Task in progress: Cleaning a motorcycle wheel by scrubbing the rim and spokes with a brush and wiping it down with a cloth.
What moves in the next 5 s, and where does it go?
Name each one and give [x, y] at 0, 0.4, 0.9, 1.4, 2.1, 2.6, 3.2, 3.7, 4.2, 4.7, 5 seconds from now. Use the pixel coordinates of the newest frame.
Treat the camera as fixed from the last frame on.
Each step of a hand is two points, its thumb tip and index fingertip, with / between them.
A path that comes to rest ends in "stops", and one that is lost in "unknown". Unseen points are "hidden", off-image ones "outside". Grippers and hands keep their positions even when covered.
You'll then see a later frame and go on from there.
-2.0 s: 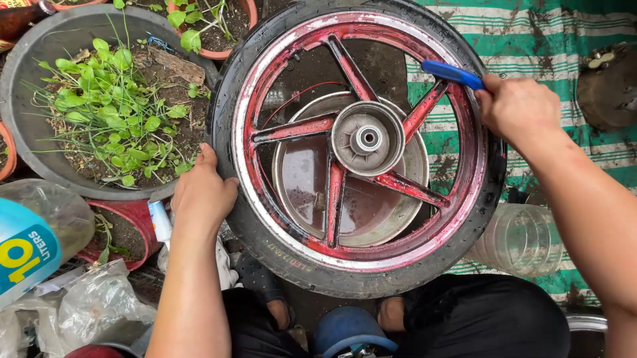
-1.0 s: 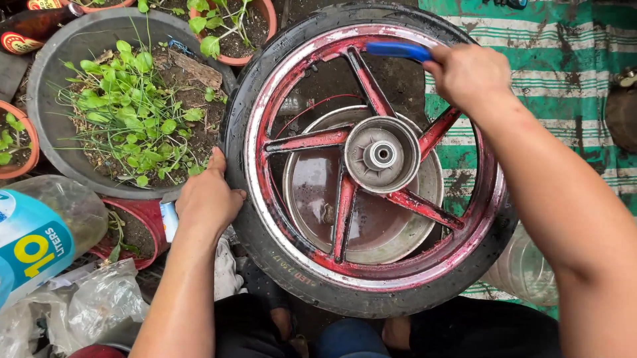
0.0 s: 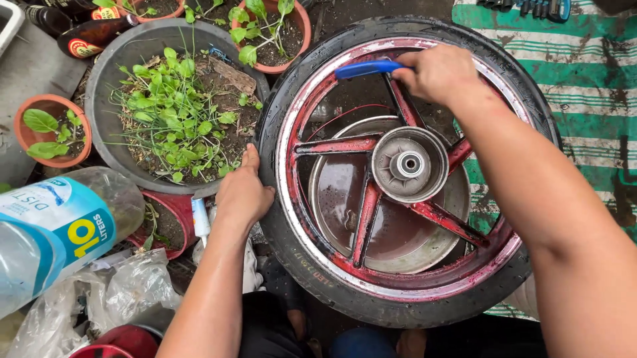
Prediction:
blue scrub brush: [376, 68] [419, 55] [412, 57] [470, 72] [438, 62] [469, 76] [424, 58] [463, 67] [491, 81] [496, 85] [424, 64]
left hand: [265, 192]/[249, 143] [258, 194]/[249, 143] [256, 194]/[250, 141] [258, 191]/[250, 139] [259, 190]/[248, 135] [262, 186]/[249, 135] stops
right hand: [394, 72]/[398, 62] [432, 58]/[447, 46] [422, 57]/[447, 54] [475, 74]/[512, 81] [440, 65]/[478, 95] [472, 78]/[503, 98] [429, 64]/[461, 83] [471, 69]/[503, 90] [498, 84]/[535, 104] [504, 85]/[542, 107] [434, 67]/[465, 88]

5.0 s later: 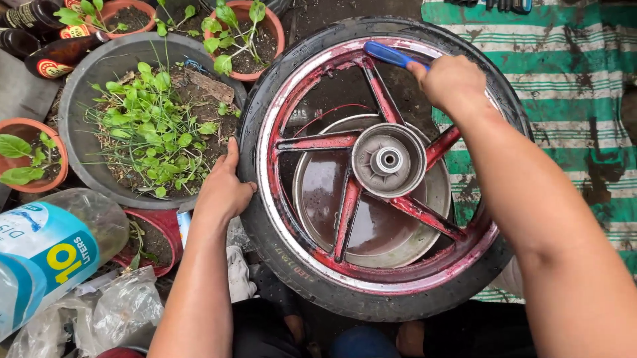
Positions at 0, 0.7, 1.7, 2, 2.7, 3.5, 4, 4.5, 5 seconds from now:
blue scrub brush: [398, 59] [471, 93] [424, 69] [479, 104] [459, 84] [355, 69] [337, 75] [349, 61] [483, 110]
red five-spoke motorcycle wheel: [387, 164] [385, 163] [385, 163] [389, 163] [387, 165] [389, 163] [388, 163] [382, 162] [374, 167]
left hand: [251, 185]/[230, 136] [249, 183]/[229, 135] [249, 184]/[228, 134] [251, 184]/[229, 135] [251, 184]/[229, 134] [251, 184]/[230, 133] [248, 173]/[232, 123] [246, 131]/[248, 81] [245, 96]/[220, 81]
right hand: [408, 62]/[440, 80] [482, 103]/[511, 101] [440, 83]/[435, 70] [489, 117]/[488, 102] [470, 99]/[478, 95] [361, 70]/[387, 65] [345, 75]/[369, 70] [355, 63]/[388, 68] [488, 131]/[499, 131]

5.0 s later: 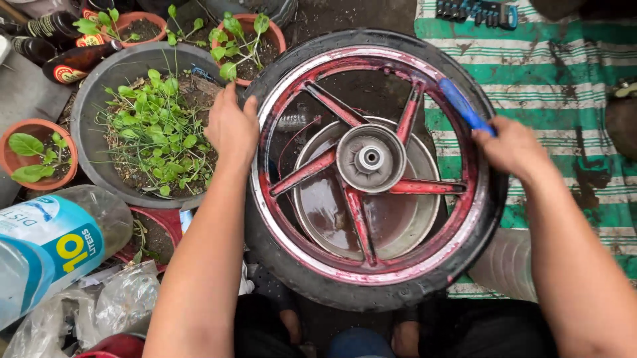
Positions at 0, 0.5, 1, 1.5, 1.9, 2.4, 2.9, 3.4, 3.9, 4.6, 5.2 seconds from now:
blue scrub brush: [470, 112] [468, 143] [487, 153] [504, 89] [488, 131] [462, 126] [476, 141] [452, 95] [390, 68] [377, 67] [404, 68]
red five-spoke motorcycle wheel: [369, 163] [378, 177] [376, 174] [378, 166] [377, 173] [369, 168] [370, 163] [373, 165] stops
left hand: [252, 96]/[230, 83] [286, 202]/[265, 175] [286, 181]/[264, 157] [256, 166]/[227, 144] [259, 193]/[232, 168] [253, 179]/[218, 154] [255, 199]/[232, 162] [247, 194]/[231, 156] [240, 182]/[232, 135] [246, 182]/[227, 152] [248, 178]/[230, 147]
right hand: [474, 131]/[485, 132] [468, 183]/[470, 160] [496, 180]/[498, 163] [505, 121]/[512, 111] [497, 158]/[497, 138] [472, 154]/[469, 139] [497, 172]/[485, 150] [484, 120]/[464, 99] [420, 92]/[397, 69] [397, 75]/[398, 67] [423, 77]/[429, 75]

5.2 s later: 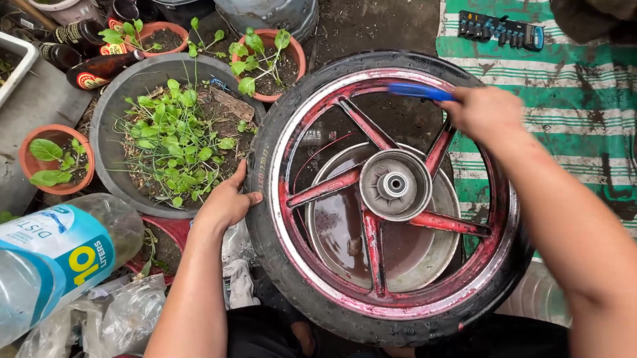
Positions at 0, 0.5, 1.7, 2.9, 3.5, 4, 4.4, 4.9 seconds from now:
blue scrub brush: [426, 92] [425, 93] [463, 107] [406, 89] [393, 94] [406, 96] [428, 100] [517, 213]
left hand: [262, 199]/[245, 166] [263, 198]/[247, 165] [264, 193]/[248, 157] [269, 191]/[253, 159] [268, 187]/[252, 151] [269, 186]/[254, 157] [271, 187]/[256, 158] [268, 179]/[233, 153]
right hand: [446, 103]/[452, 100] [444, 97]/[447, 92] [477, 111]/[496, 119] [417, 99]/[434, 106] [404, 100]/[423, 105] [420, 102]/[435, 106] [437, 110]/[454, 123] [542, 262]/[532, 220]

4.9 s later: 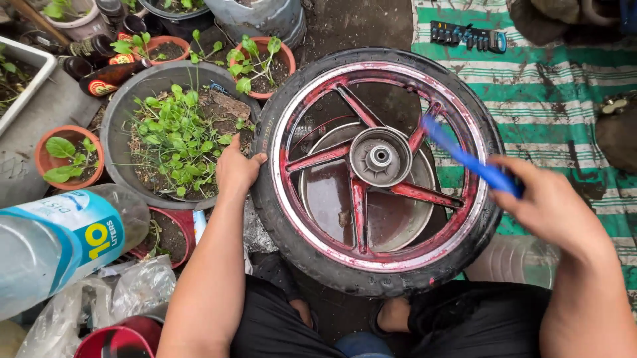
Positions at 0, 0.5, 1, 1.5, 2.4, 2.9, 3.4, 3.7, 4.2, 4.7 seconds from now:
blue scrub brush: [473, 162] [384, 216] hidden hidden [385, 231] [410, 208] [411, 211] [387, 214] [400, 221] [414, 227]
left hand: [265, 154]/[234, 134] [321, 195]/[320, 172] [330, 207]/[329, 206] [328, 197]/[326, 198] [329, 199]/[327, 202] [338, 200]/[338, 186] [336, 205]/[335, 190] [336, 206]/[336, 190] [335, 202]/[334, 189] [336, 200]/[336, 187]
right hand: [495, 198]/[486, 167] [398, 224]/[398, 223] [390, 226]/[393, 223] [386, 233]/[385, 236] [394, 228]/[398, 228] [426, 218]/[423, 210] [428, 223]/[425, 216] [400, 223]/[400, 228] [413, 223]/[412, 217] [430, 227]/[425, 222]

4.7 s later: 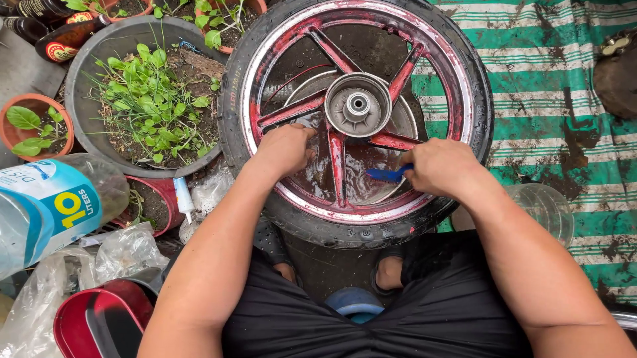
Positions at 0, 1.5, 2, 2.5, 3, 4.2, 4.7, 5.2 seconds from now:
blue scrub brush: [392, 174] [376, 159] [374, 168] [373, 177] [455, 149] [448, 157] [411, 29] [415, 28]
left hand: [312, 153]/[311, 139] [313, 151]/[313, 137] [311, 151]/[310, 137] [310, 152]/[311, 137] [303, 147]/[305, 121] [233, 115]/[202, 91] [234, 118]/[214, 88] [235, 113]/[215, 83]
right hand: [407, 172]/[403, 168] [392, 155]/[397, 163] [390, 153]/[397, 163] [381, 178]/[377, 168] [485, 146]/[470, 153] [479, 187]/[478, 164] [429, 39]/[434, 35] [426, 29]/[447, 37]

